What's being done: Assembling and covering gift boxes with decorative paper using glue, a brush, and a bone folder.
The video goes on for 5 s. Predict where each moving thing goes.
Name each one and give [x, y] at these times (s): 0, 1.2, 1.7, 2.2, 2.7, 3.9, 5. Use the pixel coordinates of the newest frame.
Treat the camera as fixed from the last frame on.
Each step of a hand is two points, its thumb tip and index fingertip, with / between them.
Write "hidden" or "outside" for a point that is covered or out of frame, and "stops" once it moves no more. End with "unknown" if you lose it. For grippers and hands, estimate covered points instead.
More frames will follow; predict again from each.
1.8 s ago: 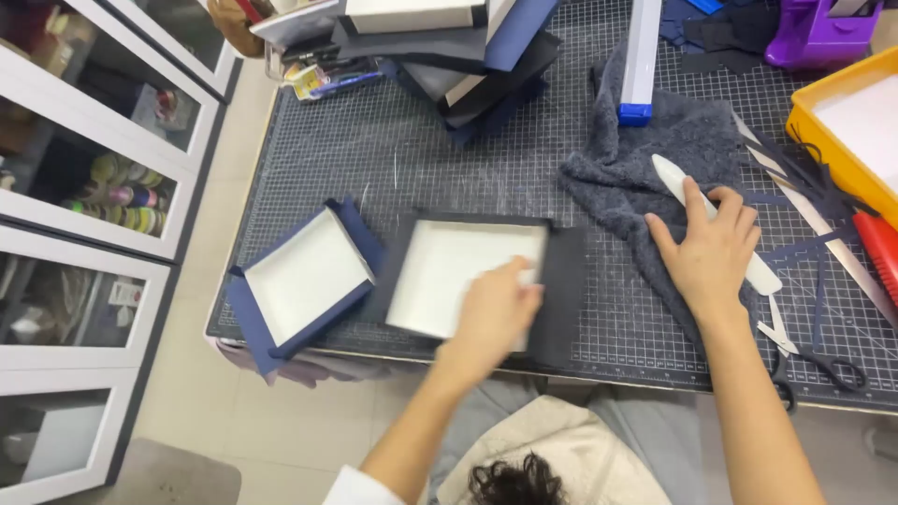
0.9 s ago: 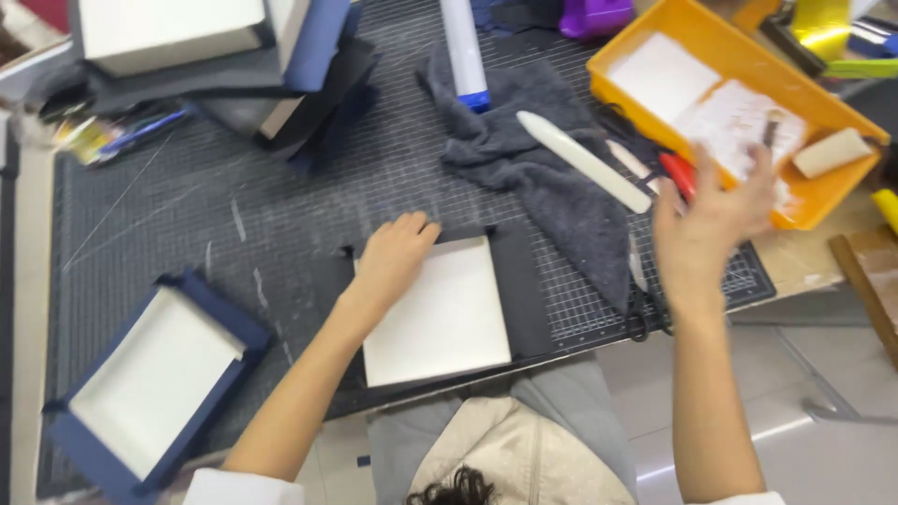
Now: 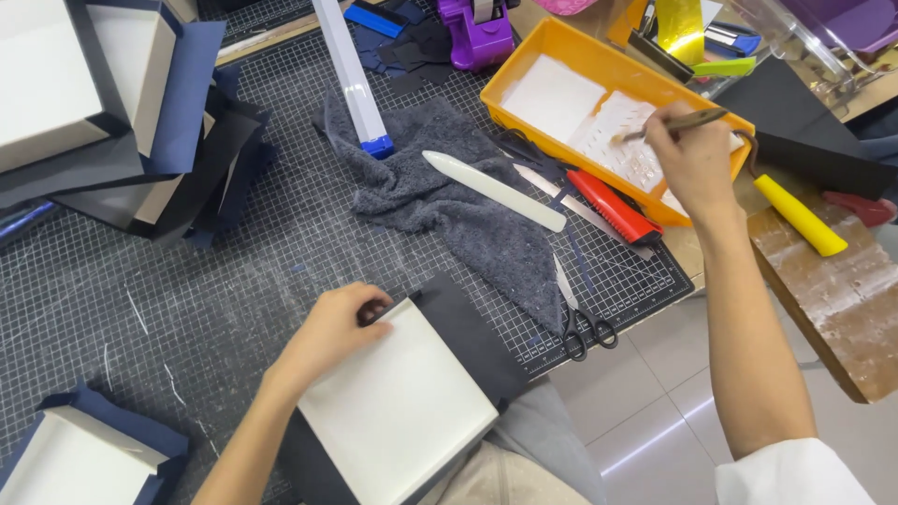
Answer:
black paper-covered box with white interior: [397, 404] [441, 412] [442, 418] [448, 418] [392, 395] [371, 384] [368, 379]
wooden-handled glue brush: [673, 125] [496, 333] [483, 343] [495, 331] [693, 150] [547, 347] [636, 284]
left hand: [386, 326]/[391, 313] [385, 397]/[382, 361] [392, 399]/[380, 364] [398, 399]/[378, 355] [360, 305]/[370, 242] [477, 405]/[476, 412] [465, 390]/[476, 392]
right hand: [653, 120]/[643, 136] [450, 345]/[451, 352] [442, 364]/[446, 375] [455, 349]/[456, 372] [676, 141]/[669, 145] [515, 350]/[515, 366] [643, 264]/[640, 281]

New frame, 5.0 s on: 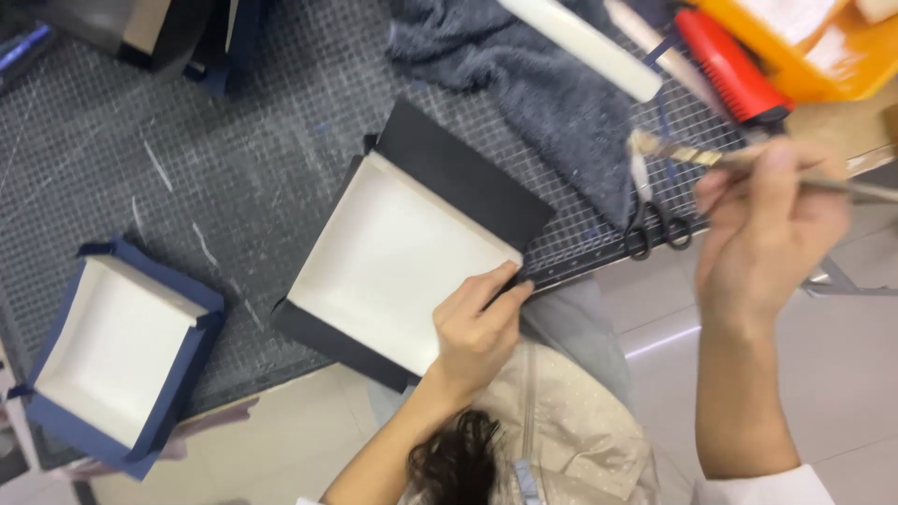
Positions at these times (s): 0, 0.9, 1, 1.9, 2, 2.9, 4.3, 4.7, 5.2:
black paper-covered box with white interior: [404, 260] [389, 260] [397, 264] [402, 265] [405, 268] [417, 286] [402, 277] [401, 271] [393, 264]
wooden-handled glue brush: [772, 168] outside outside [682, 170] [677, 180] [559, 169] outside [739, 124] [606, 260]
left hand: [513, 282]/[526, 285] [312, 248]/[299, 257] [326, 260]/[313, 251] [465, 196]/[472, 200] [457, 192]/[470, 189] [442, 189]/[459, 163] [502, 336]/[501, 311] [487, 304]/[509, 314] [487, 305]/[488, 337]
right hand: [783, 143]/[767, 168] outside outside [662, 160]/[659, 164] [664, 167]/[653, 172] [530, 162]/[525, 175] outside [768, 86]/[738, 133] [556, 251]/[550, 272]

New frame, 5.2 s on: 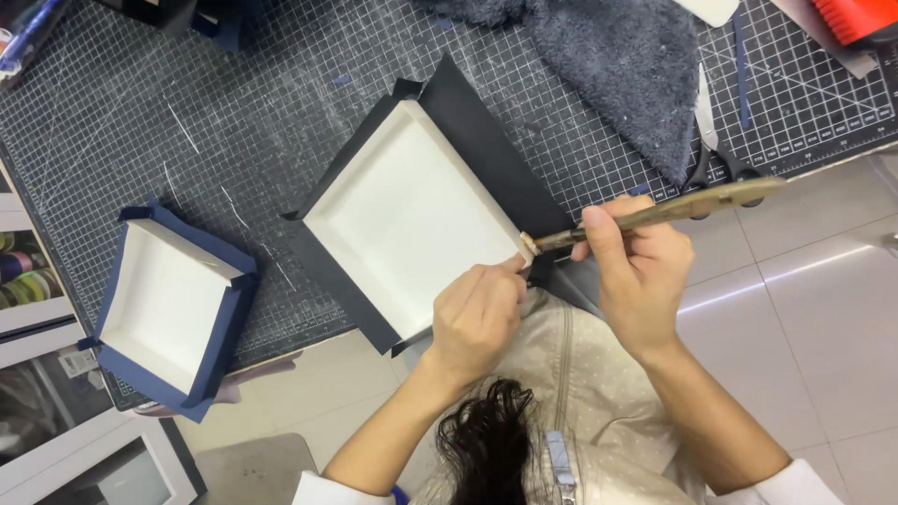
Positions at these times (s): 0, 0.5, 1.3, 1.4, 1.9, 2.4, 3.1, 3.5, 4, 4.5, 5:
black paper-covered box with white interior: [414, 222] [413, 221] [419, 236] [420, 233] [422, 234] [393, 225] [393, 224] [395, 225] [393, 216] [391, 219] [394, 224]
wooden-handled glue brush: [652, 215] [675, 228] outside outside outside outside outside hidden hidden hidden hidden
white bone folder: [709, 7] [709, 7] [709, 7] [709, 7] [709, 7] [709, 7] [709, 7] outside [561, 345] [565, 351] [646, 399]
left hand: [515, 266]/[516, 299] [524, 267]/[512, 302] [454, 203]/[422, 173] [428, 157]/[410, 113] [430, 122]/[456, 116] [430, 131]/[449, 109] [451, 116]/[452, 131] [450, 119]/[457, 136] [447, 116]/[454, 136] [448, 120]/[458, 142] [449, 121]/[458, 144]
right hand: [594, 206]/[585, 230] [625, 213]/[606, 236] unknown

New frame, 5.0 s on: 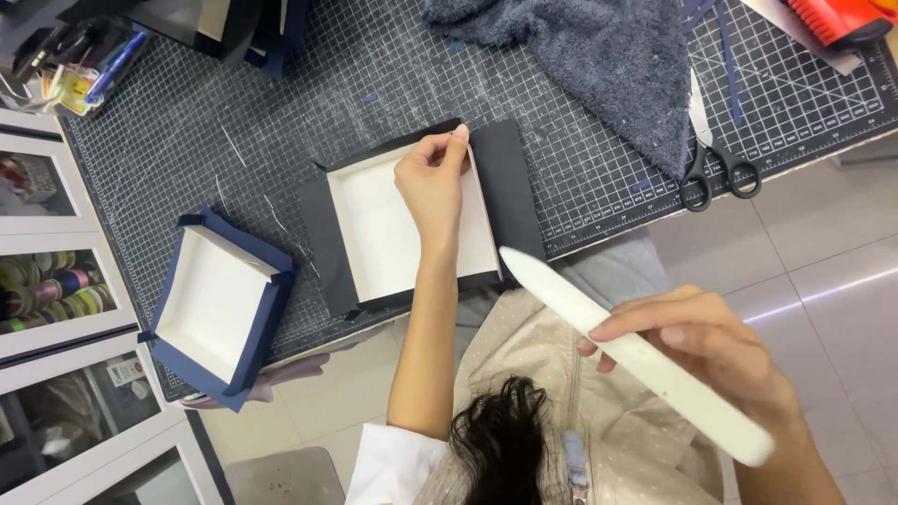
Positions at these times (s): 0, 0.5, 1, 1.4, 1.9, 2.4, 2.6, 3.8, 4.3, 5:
black paper-covered box with white interior: [414, 219] [414, 218] [410, 215] [410, 215] [412, 218] [411, 218] [410, 216] [408, 211] [407, 198] [409, 194]
white bone folder: [634, 353] [502, 195] [508, 201] [497, 186] [508, 209] [517, 212] [518, 210] [514, 204] [508, 188] [554, 265]
left hand: [461, 126]/[470, 147] [464, 127]/[465, 135] [461, 128]/[462, 136] [462, 125]/[463, 134] [462, 126]/[462, 134] [462, 125]/[462, 133] [461, 125]/[462, 134] [454, 116]/[459, 126] [487, 264]/[474, 266] [496, 245]/[493, 262]
right hand: [665, 340]/[601, 340] [499, 192]/[496, 148] [499, 192]/[494, 151] [500, 186]/[492, 144] [505, 208]/[494, 162] [504, 196]/[495, 153] [504, 196]/[498, 155] [502, 193]/[492, 149] [500, 177]/[492, 136] [562, 272]/[539, 228]

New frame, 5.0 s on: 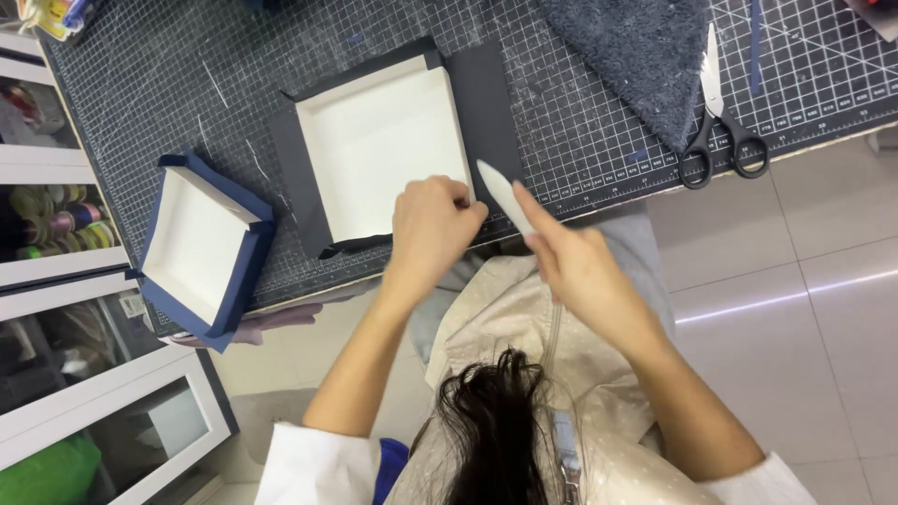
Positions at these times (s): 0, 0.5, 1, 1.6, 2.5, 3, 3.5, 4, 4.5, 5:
black paper-covered box with white interior: [384, 150] [386, 150] [381, 149] [383, 149] [381, 165] [410, 201] [408, 202] [413, 200] [418, 196] [423, 197]
white bone folder: [533, 236] [531, 277] [525, 278] [528, 273] [526, 206] [542, 76] stops
black-handled scissors: [716, 114] [716, 114] [716, 114] [716, 114] [716, 114] [716, 114] [663, 97] [638, 40] [424, 99] [425, 96]
left hand: [473, 211]/[468, 228] [482, 204]/[476, 212] [485, 203]/[476, 211] [481, 206]/[474, 216] [480, 192]/[486, 199] [392, 112]/[377, 106] [370, 97]/[356, 48] [367, 93]/[348, 46] [371, 92]/[347, 44] [375, 90]/[343, 36]
right hand: [536, 244]/[518, 196] [529, 287]/[513, 231] [516, 276]/[504, 222] [517, 282]/[509, 225] [531, 218]/[515, 168] [708, 179]/[709, 106] [663, 130]/[668, 75] [604, 115]/[598, 55] [439, 127]/[405, 98] [439, 118]/[408, 92]

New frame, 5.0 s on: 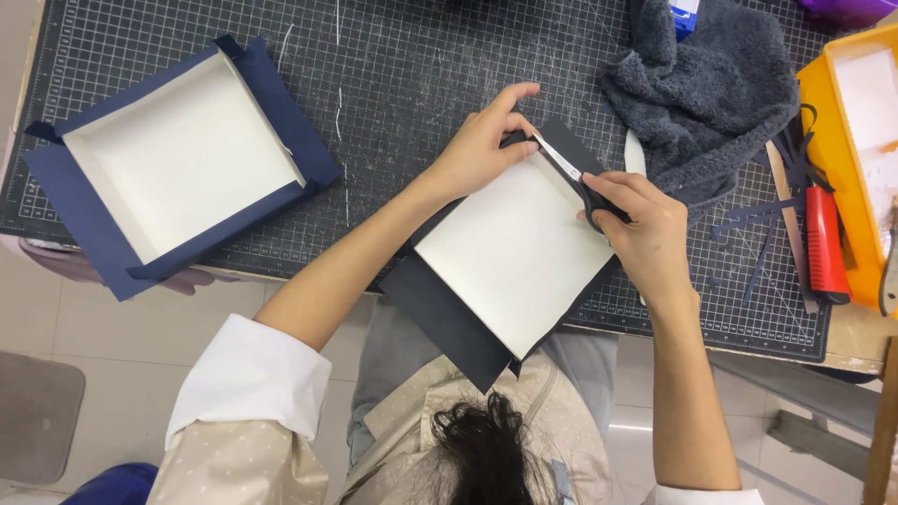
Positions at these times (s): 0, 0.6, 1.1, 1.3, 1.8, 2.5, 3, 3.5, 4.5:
black paper-covered box with white interior: [515, 252] [507, 245] [510, 244] [509, 243] [509, 244] [510, 245] [519, 229] [488, 227] [517, 224]
white bone folder: [637, 196] [637, 196] [637, 196] [637, 196] [637, 196] [637, 196] [637, 196] [644, 218] [608, 246]
black-handled scissors: [579, 180] [756, 302] [658, 287] [660, 288] [654, 291] [689, 279] [732, 294] stops
left hand: [536, 145]/[541, 88] [602, 259]/[629, 253] [627, 254]/[618, 254] [628, 256]/[617, 253] [626, 255]/[617, 255] [620, 255]/[617, 246] [464, 172]/[483, 110] [559, 175]/[583, 164] [587, 204]/[596, 188]
right hand: [593, 207]/[591, 175] [727, 313]/[784, 282] [673, 326]/[671, 290] [678, 331]/[670, 293] [668, 328]/[663, 291] [695, 315]/[699, 281] [673, 245]/[680, 215] [639, 245]/[661, 216] [618, 256]/[653, 221]

